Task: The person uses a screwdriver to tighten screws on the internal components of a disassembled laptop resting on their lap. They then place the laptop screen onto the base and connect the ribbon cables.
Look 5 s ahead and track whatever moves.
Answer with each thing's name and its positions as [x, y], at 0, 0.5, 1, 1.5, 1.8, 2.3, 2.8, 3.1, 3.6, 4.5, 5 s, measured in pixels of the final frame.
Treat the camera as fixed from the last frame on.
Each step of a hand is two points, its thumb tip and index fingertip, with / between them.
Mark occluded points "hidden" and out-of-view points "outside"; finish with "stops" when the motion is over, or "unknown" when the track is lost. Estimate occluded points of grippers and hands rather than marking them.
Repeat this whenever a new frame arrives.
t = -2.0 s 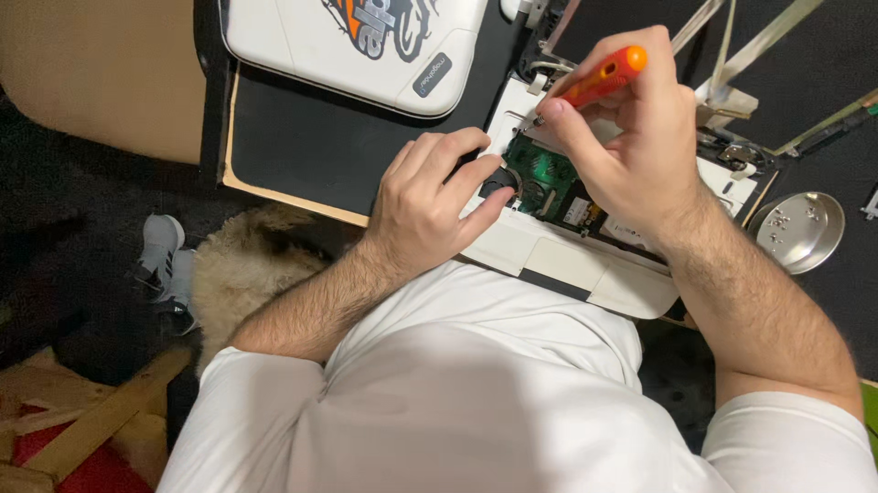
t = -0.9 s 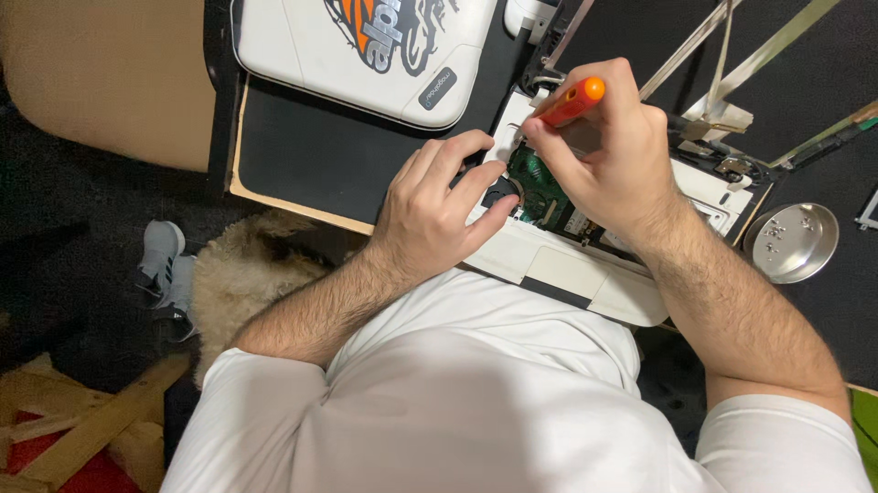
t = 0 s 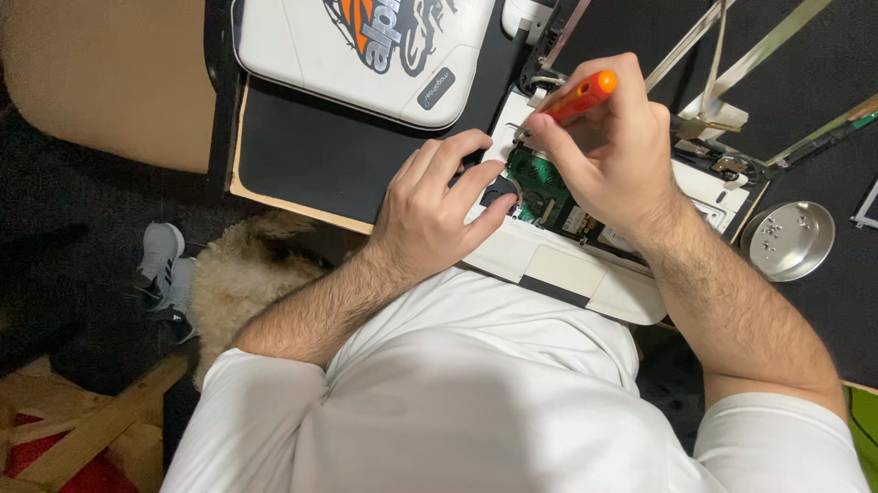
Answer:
orange and red screwdriver: [573, 101] [565, 111] [545, 115] [544, 118] [544, 120] [543, 124] [543, 129] [542, 132] [538, 136] [531, 144] [534, 137]
left hand: [509, 185]/[496, 167] [508, 185]/[497, 167] [508, 182]/[495, 169] [528, 128]/[514, 142] [519, 140]/[511, 148] [535, 129]/[526, 130] [528, 133]/[527, 136] [537, 133]/[529, 136] [526, 137]/[528, 137] [527, 138]/[539, 142] [543, 138]/[541, 133]
right hand: [534, 115]/[569, 93] [530, 123]/[562, 101] [518, 132]/[538, 65] [511, 140]/[541, 126] [530, 161]/[512, 157] [548, 139]/[535, 127] [541, 143]/[526, 143] [533, 140]/[547, 133] [541, 140]/[527, 155] [535, 151]/[545, 147] [530, 144]/[557, 137]

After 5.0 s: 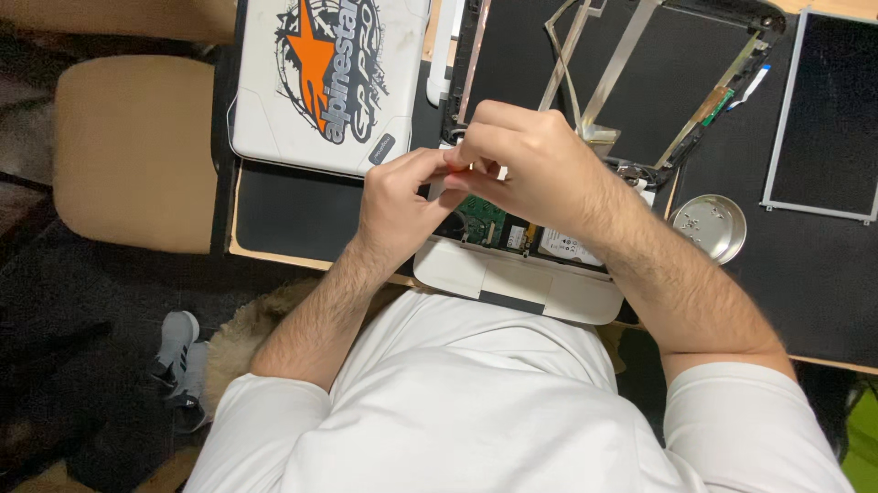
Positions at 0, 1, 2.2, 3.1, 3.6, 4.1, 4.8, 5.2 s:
orange and red screwdriver: [456, 170] [450, 165] [596, 271] [805, 260] [797, 262] [832, 287] [772, 261] [769, 262]
left hand: [467, 172]/[463, 168] [449, 174]/[456, 170] [529, 261]/[537, 258] [542, 265]/[541, 258] stops
right hand: [452, 175]/[467, 165] [448, 174]/[461, 162] [573, 272]/[596, 258] [788, 247]/[829, 249] [788, 249]/[826, 252] [826, 285]/[814, 269] [755, 276]/[716, 251] [753, 278]/[739, 270]

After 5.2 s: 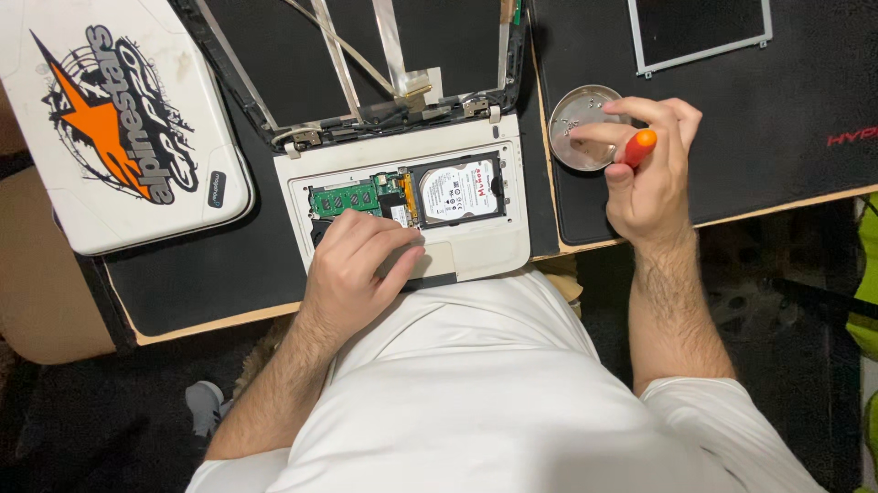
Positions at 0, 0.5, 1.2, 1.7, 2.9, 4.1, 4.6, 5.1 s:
orange and red screwdriver: [635, 149] [635, 142] [645, 138] [634, 138] [699, 139] [647, 166] [489, 204] [487, 211]
left hand: [418, 245]/[421, 236] [420, 244]/[421, 235] [418, 245]/[421, 235] [419, 245]/[414, 239] [419, 245]/[414, 239] [413, 248]/[407, 241] [419, 234]/[409, 219] [407, 226]/[409, 223]
right hand: [616, 178]/[619, 166] [613, 171]/[589, 138] [623, 171]/[591, 141] [616, 158]/[596, 121] [666, 138]/[667, 129] [618, 148]/[666, 148] [463, 203]/[504, 181] [455, 210]/[498, 191]

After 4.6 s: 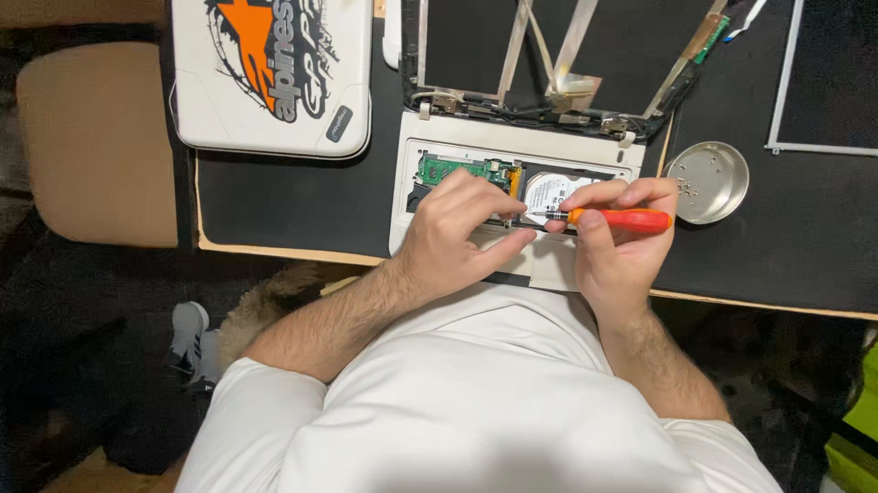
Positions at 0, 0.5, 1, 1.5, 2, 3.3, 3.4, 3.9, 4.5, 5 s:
orange and red screwdriver: [610, 219] [605, 225] [606, 221] [608, 218] [603, 221] [556, 226] stops
left hand: [531, 226]/[528, 208] [518, 215]/[524, 212] [522, 221]/[527, 221] [521, 224]/[525, 223] [520, 225]/[523, 224] [484, 227]/[473, 235] stops
right hand: [588, 210]/[630, 201] [576, 215]/[621, 210] [568, 224]/[627, 200] [568, 218]/[617, 203] [566, 220]/[616, 206] [518, 222]/[554, 215] [520, 218]/[555, 211] [523, 211]/[559, 203] [521, 215]/[558, 210] [518, 217]/[555, 212]

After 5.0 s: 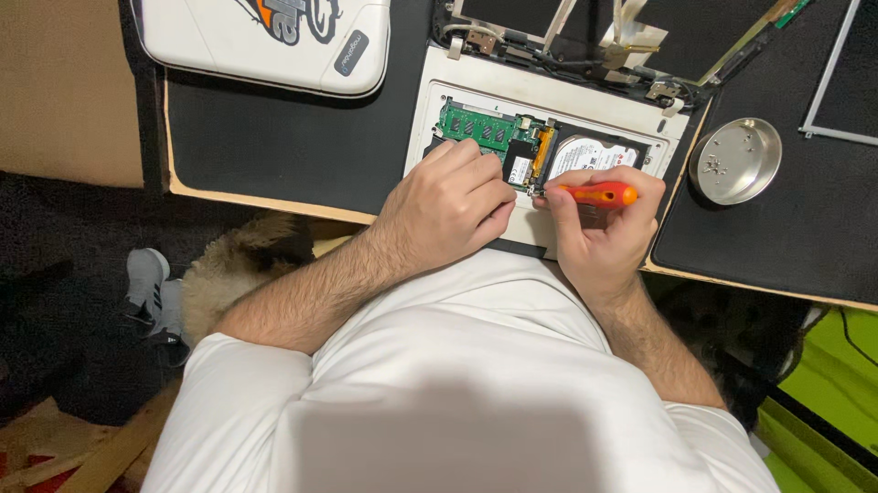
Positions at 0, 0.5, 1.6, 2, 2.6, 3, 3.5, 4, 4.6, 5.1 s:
orange and red screwdriver: [594, 194] [590, 193] hidden hidden [544, 200] hidden hidden hidden hidden hidden
left hand: [512, 194]/[495, 202] [513, 193]/[495, 203] [564, 196]/[549, 191] [539, 202]/[542, 184] [455, 223]/[426, 164] [460, 245]/[423, 149] [460, 246]/[424, 156] stops
right hand: [552, 186]/[594, 183] [549, 183]/[590, 180] [573, 189]/[611, 201] [545, 198]/[589, 219] [567, 208]/[587, 198] [584, 195]/[593, 214] [541, 201]/[592, 215] [567, 211]/[575, 201] [593, 199]/[590, 220] [547, 200]/[595, 209]

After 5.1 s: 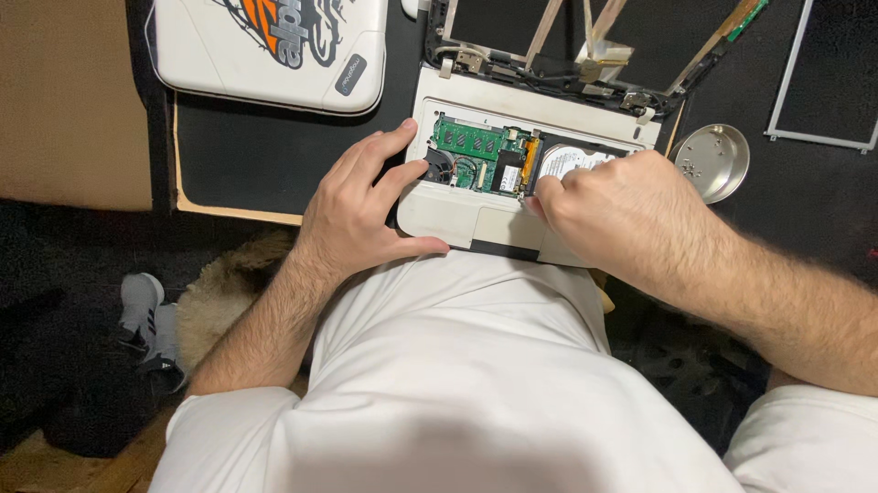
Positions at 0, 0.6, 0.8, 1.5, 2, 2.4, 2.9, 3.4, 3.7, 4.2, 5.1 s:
left hand: [455, 246]/[420, 167] [455, 247]/[419, 167] [474, 252]/[459, 194] [503, 257]/[507, 211] [504, 250]/[509, 211] [504, 246]/[505, 213] [503, 251]/[506, 214] [505, 256]/[508, 209] [522, 206]/[504, 201] [521, 205]/[522, 209] [547, 207]/[524, 197]
right hand: [535, 203]/[580, 209] [564, 208]/[566, 223] [555, 204]/[569, 214] [547, 199]/[559, 196] [545, 200]/[554, 203] [554, 204]/[558, 220] [533, 205]/[550, 191] [552, 204]/[554, 204] [500, 199]/[519, 168] [509, 216]/[525, 174] [573, 197]/[567, 221]

